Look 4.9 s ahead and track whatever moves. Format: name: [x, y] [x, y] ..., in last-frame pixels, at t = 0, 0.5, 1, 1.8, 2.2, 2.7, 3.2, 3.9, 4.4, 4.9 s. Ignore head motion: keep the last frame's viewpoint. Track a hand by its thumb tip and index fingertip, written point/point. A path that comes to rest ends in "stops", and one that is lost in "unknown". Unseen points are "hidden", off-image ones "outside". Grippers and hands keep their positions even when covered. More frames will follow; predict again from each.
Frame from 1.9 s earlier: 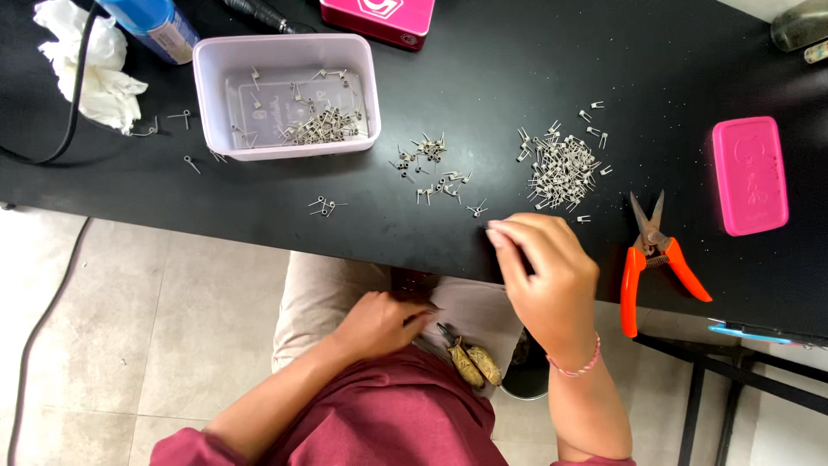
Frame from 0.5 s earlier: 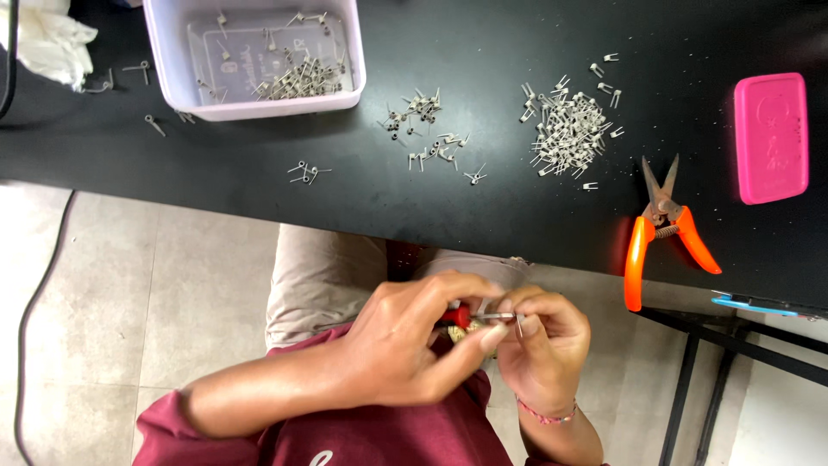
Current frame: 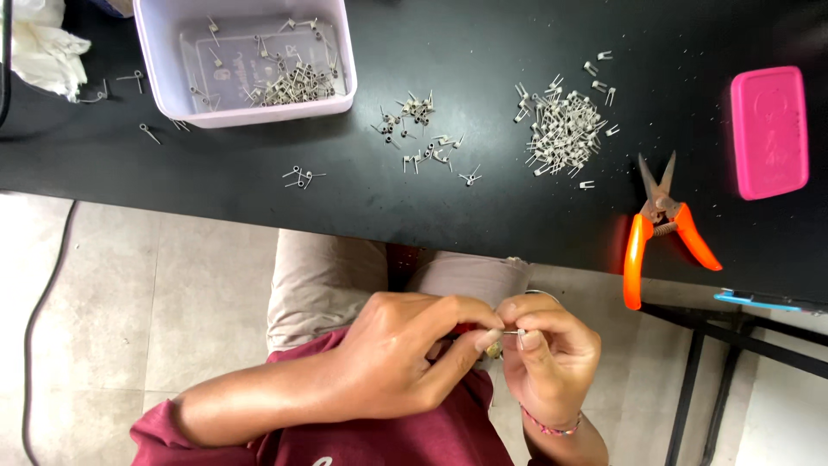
red and black handled coil rod: [468, 329] [436, 282] [441, 274] [429, 277] [443, 273] [422, 280] [430, 297] [431, 296] hidden hidden
pliers with yellowish wrapped handles: [492, 349] [492, 349] [464, 334] [494, 321] [495, 322] [488, 331] [492, 332] [487, 323] [499, 332] [496, 333]
small wire coil: [521, 333] [498, 282] [509, 270] [498, 264] [496, 264] [482, 273] [498, 285] [499, 283] [502, 268] [501, 266]
left hand: [491, 336]/[492, 324] [488, 282]/[497, 286] [500, 274]/[504, 274] [479, 270]/[490, 272] [481, 273]/[494, 230] [468, 280]/[472, 281] [472, 289]/[490, 285] [474, 287]/[492, 286] [477, 268]/[494, 253] [489, 275]/[489, 249]
right hand: [528, 335]/[521, 327] [472, 315]/[472, 312] [459, 343]/[461, 294] [523, 336]/[543, 333] [518, 338]/[541, 334] [533, 346]/[541, 333] [529, 349]/[544, 340] [518, 351]/[535, 340] [518, 347]/[546, 347] [519, 350]/[546, 350]

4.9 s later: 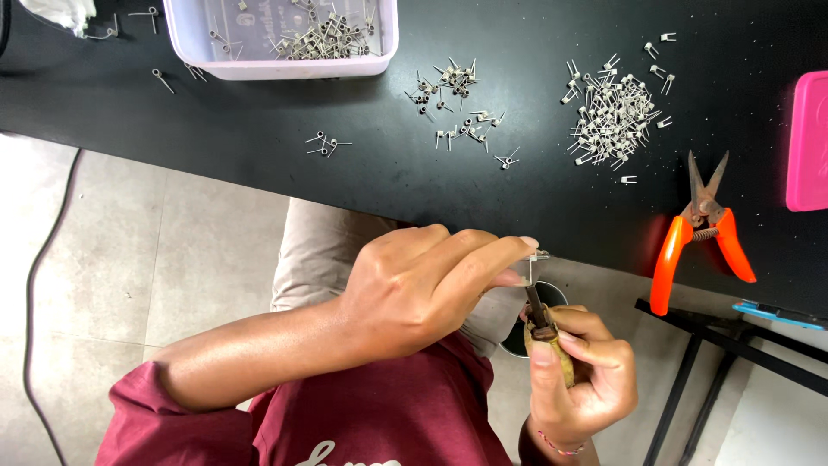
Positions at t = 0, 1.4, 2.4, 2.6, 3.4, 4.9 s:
red and black handled coil rod: hidden [480, 291] [476, 275] hidden hidden [481, 276]
small wire coil: [533, 258] [530, 299] [524, 275] [523, 276] [521, 275] [531, 287]
left hand: [524, 267]/[528, 239] [506, 301]/[525, 282] [497, 282]/[525, 260] [494, 263]/[524, 281] [497, 261]/[526, 280] [520, 282]/[519, 282]
right hand: [539, 346]/[567, 349] [549, 355]/[575, 347] [540, 341]/[567, 338] [540, 336]/[566, 335] [541, 336]/[567, 334] [551, 358]/[573, 358]

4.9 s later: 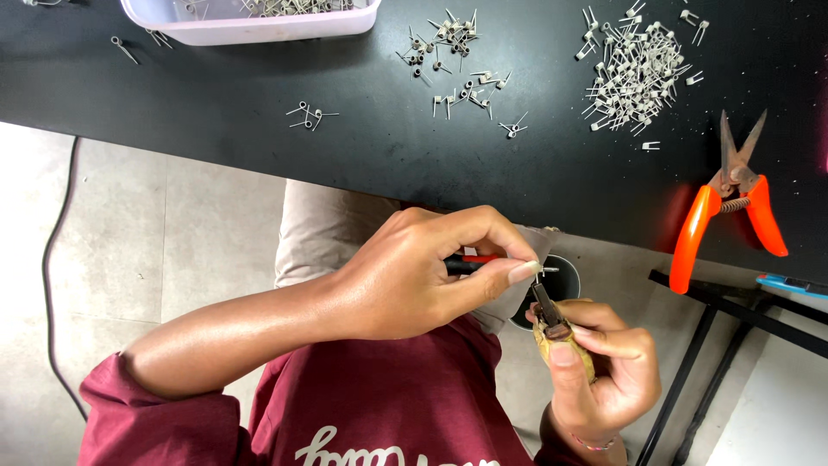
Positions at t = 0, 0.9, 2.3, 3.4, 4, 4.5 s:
red and black handled coil rod: [481, 261] hidden [470, 332] [470, 319] [479, 301] [473, 293]
pliers with yellowish wrapped handles: [559, 337] [575, 360] [563, 379] [557, 376] [552, 360] [552, 353]
small wire coil: [538, 271] [547, 370] [504, 371] [545, 343] [552, 317] [553, 301]
left hand: [525, 267]/[524, 267] [524, 369]/[536, 358] [496, 362]/[504, 366] [525, 339]/[521, 339] [531, 315]/[529, 320] [531, 306]/[529, 307]
right hand: [559, 345]/[582, 344] [601, 378]/[606, 354] [564, 397]/[575, 376] [563, 384]/[573, 372] [560, 384]/[585, 367] [555, 375]/[579, 359]

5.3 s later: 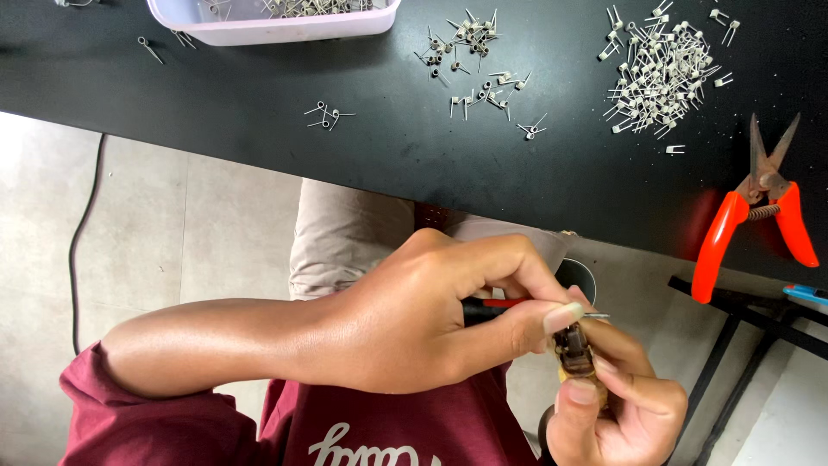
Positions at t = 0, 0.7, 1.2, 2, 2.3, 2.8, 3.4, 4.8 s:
red and black handled coil rod: [499, 304] [494, 330] [481, 358] [507, 367] [512, 361] [515, 373] [507, 340] [484, 336]
pliers with yellowish wrapped handles: [578, 364] [579, 388] [591, 452] outside [583, 465] outside [598, 418] hidden
small wire coil: [581, 315] [574, 361] hidden hidden hidden hidden [550, 384] [561, 360]
left hand: [564, 316]/[552, 323] [554, 356]/[547, 358] [510, 433]/[542, 396] [537, 428]/[570, 413] [534, 411]/[564, 399] [531, 409]/[560, 413] [538, 393]/[575, 380] [559, 349]/[554, 352]
right hand: [584, 392]/[610, 377] [590, 401]/[599, 383] [560, 461]/[608, 429] [547, 415]/outside [551, 410]/[604, 465] [556, 437]/[600, 446] [559, 399]/[598, 388] [503, 301]/[526, 265]

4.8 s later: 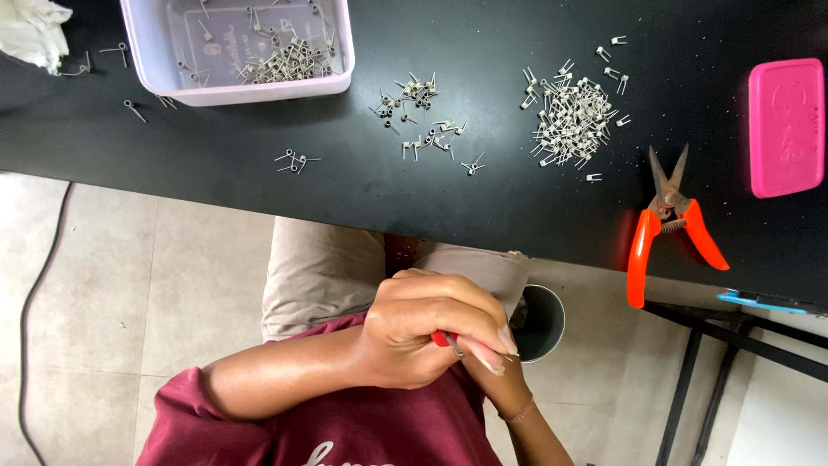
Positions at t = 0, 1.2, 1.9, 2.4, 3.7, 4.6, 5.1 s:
red and black handled coil rod: [442, 339] [521, 238] [519, 233] [514, 219] hidden hidden hidden
orange-handled snips: [669, 211] [559, 282] [558, 284] [577, 279] [670, 215] stops
small wire coil: [510, 355] [587, 236] [585, 234] [577, 212] [497, 219] [498, 220] hidden
left hand: [506, 345]/[502, 347] [571, 221]/[582, 229] [562, 212]/[577, 232] [567, 213]/[575, 204] [423, 277]/[427, 268] [425, 271]/[433, 256] [419, 271]/[422, 262]
right hand: [471, 321]/[489, 286] [563, 325]/[600, 271] [564, 327]/[587, 271] [597, 314]/[620, 251] [520, 248]/[509, 238] [500, 226]/[501, 203] [507, 182]/[511, 163]

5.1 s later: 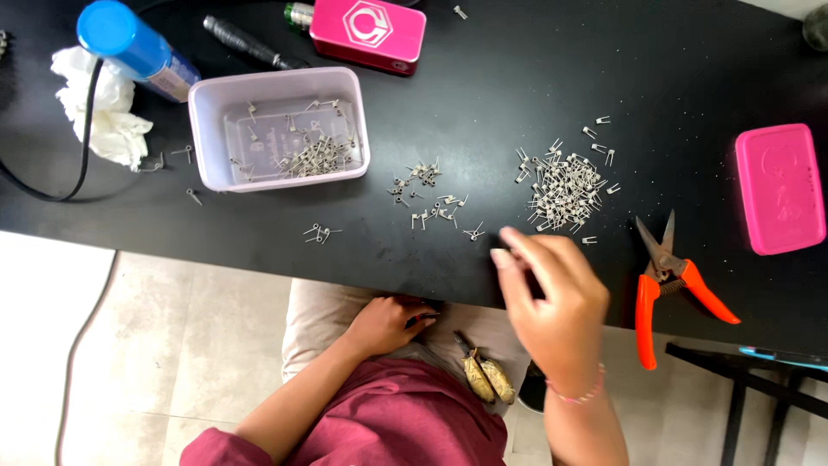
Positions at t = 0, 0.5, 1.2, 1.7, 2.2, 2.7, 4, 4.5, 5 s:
red and black handled coil rod: hidden hidden [397, 361] [411, 406] [413, 404] hidden [407, 330] [418, 329] [399, 338]
pliers with yellowish wrapped handles: [483, 373] [483, 373] [483, 373] [483, 373] [483, 373] [483, 373] [504, 377] [503, 383] [498, 391]
small wire coil: [476, 233] [467, 236] [507, 313] [489, 391] [496, 385] [469, 343] [477, 316] [478, 317] [455, 330]
left hand: [432, 322]/[435, 312] [424, 322]/[427, 313] [429, 366]/[439, 358] [420, 415]/[429, 395] [443, 403]/[451, 385] [455, 341]/[462, 350] [447, 326]/[457, 321] [457, 326]/[468, 299] [437, 335]/[444, 329]
right hand: [502, 249]/[503, 233] [471, 234]/[471, 240] [498, 302]/[506, 313] [481, 406]/[503, 387] [494, 392]/[515, 385] [485, 358]/[481, 345] [503, 388]/[523, 382] [502, 392]/[522, 388] [507, 399]/[518, 391]

